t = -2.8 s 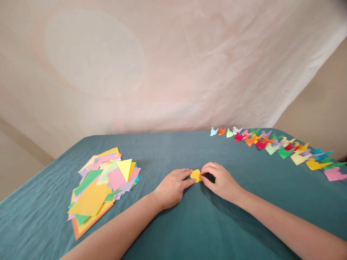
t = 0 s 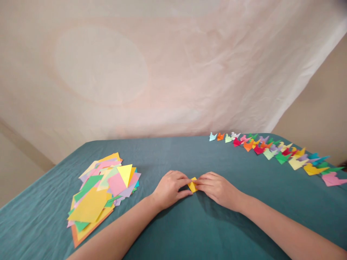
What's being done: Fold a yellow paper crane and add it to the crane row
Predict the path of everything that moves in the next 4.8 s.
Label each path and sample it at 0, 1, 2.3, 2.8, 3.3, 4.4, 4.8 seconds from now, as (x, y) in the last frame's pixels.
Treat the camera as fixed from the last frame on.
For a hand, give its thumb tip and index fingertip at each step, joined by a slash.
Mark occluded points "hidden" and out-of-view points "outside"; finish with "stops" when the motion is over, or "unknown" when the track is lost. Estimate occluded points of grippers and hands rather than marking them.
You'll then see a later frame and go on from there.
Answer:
left hand: (193, 194)/(194, 183) (195, 193)/(196, 191) (196, 186)/(196, 189) (194, 185)/(195, 187) (193, 183)/(194, 186) (205, 218)/(202, 186) (205, 218)/(201, 186)
right hand: (203, 189)/(194, 190) (199, 185)/(195, 187) (201, 188)/(196, 189) (206, 190)/(196, 188) (212, 196)/(197, 186) (212, 200)/(198, 186) (214, 202)/(200, 189)

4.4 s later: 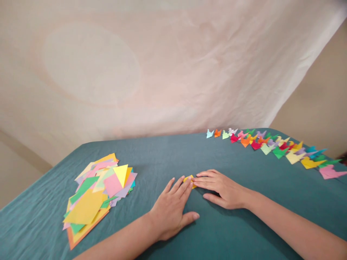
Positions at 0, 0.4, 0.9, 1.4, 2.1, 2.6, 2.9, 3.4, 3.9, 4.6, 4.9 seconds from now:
right hand: (207, 198)/(193, 185) (210, 199)/(195, 187) (209, 200)/(195, 187) (208, 198)/(194, 187) (205, 196)/(194, 187) (211, 189)/(197, 187) (211, 189)/(196, 188) (210, 189)/(196, 188) (205, 191)/(194, 188) stops

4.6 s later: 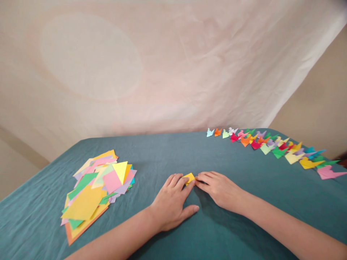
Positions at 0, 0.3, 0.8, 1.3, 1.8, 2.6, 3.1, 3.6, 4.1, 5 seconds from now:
left hand: (200, 208)/(198, 183) (200, 207)/(197, 183) (196, 205)/(192, 183) (193, 203)/(188, 184) (195, 201)/(195, 181) (195, 201)/(194, 181) (195, 202)/(193, 182) (195, 201)/(194, 182) (195, 198)/(194, 179) (192, 197)/(190, 177)
right hand: (203, 189)/(194, 185) (204, 189)/(194, 185) (203, 189)/(194, 186) (203, 189)/(194, 186) (203, 188)/(194, 185) (211, 180)/(197, 181) (203, 185)/(191, 182) stops

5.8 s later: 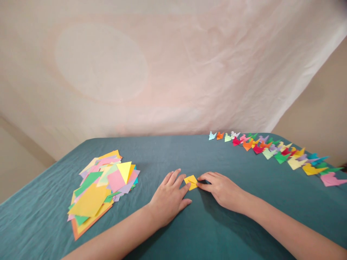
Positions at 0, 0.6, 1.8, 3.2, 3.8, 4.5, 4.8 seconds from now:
small folded yellow paper: (191, 182) (191, 183) (192, 182) (192, 175) stops
left hand: (192, 202)/(193, 185) (183, 183)/(187, 181) (191, 185)/(190, 174) (193, 174)/(192, 177) (192, 170)/(191, 179) (195, 175)/(192, 178) (194, 174)/(192, 178)
right hand: (207, 189)/(196, 187) (206, 188)/(196, 187) (205, 185)/(198, 179) (198, 175)/(201, 184) (199, 177)/(202, 184) (199, 177)/(202, 184) (200, 177)/(201, 179)

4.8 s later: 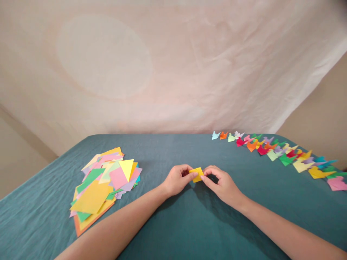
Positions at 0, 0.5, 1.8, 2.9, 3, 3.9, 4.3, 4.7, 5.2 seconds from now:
left hand: (198, 174)/(196, 177) (195, 180)/(195, 179) (196, 182)/(197, 184) (196, 176)/(196, 179) (196, 176)/(196, 178) (196, 177)/(196, 179) (196, 176)/(196, 179) (196, 176)/(199, 176) (205, 203)/(201, 183)
right hand: (204, 177)/(205, 179) (204, 180)/(200, 182) (202, 181)/(202, 180) (204, 179)/(203, 180) (204, 179)/(203, 179) (216, 185)/(200, 182) (216, 188)/(200, 182) (213, 189)/(199, 183) (211, 189)/(198, 182)

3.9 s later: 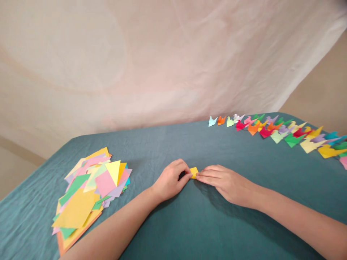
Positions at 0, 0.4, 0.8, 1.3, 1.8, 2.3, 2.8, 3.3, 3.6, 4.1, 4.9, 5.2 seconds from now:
left hand: (190, 175)/(190, 178) (190, 175)/(190, 177) (190, 175)/(193, 173) (202, 205)/(197, 181) (201, 204)/(197, 180) (200, 204)/(197, 180) (200, 203)/(196, 181) (200, 203)/(196, 181) (199, 203)/(196, 181) (199, 203)/(197, 180) (199, 202)/(195, 178) (196, 198)/(193, 179)
right hand: (213, 182)/(195, 181) (214, 185)/(195, 181) (210, 186)/(194, 182) (208, 187)/(193, 181) (210, 185)/(193, 180) (210, 185)/(194, 180) (212, 180)/(198, 179) (210, 183)/(195, 181) (208, 183)/(196, 181) stops

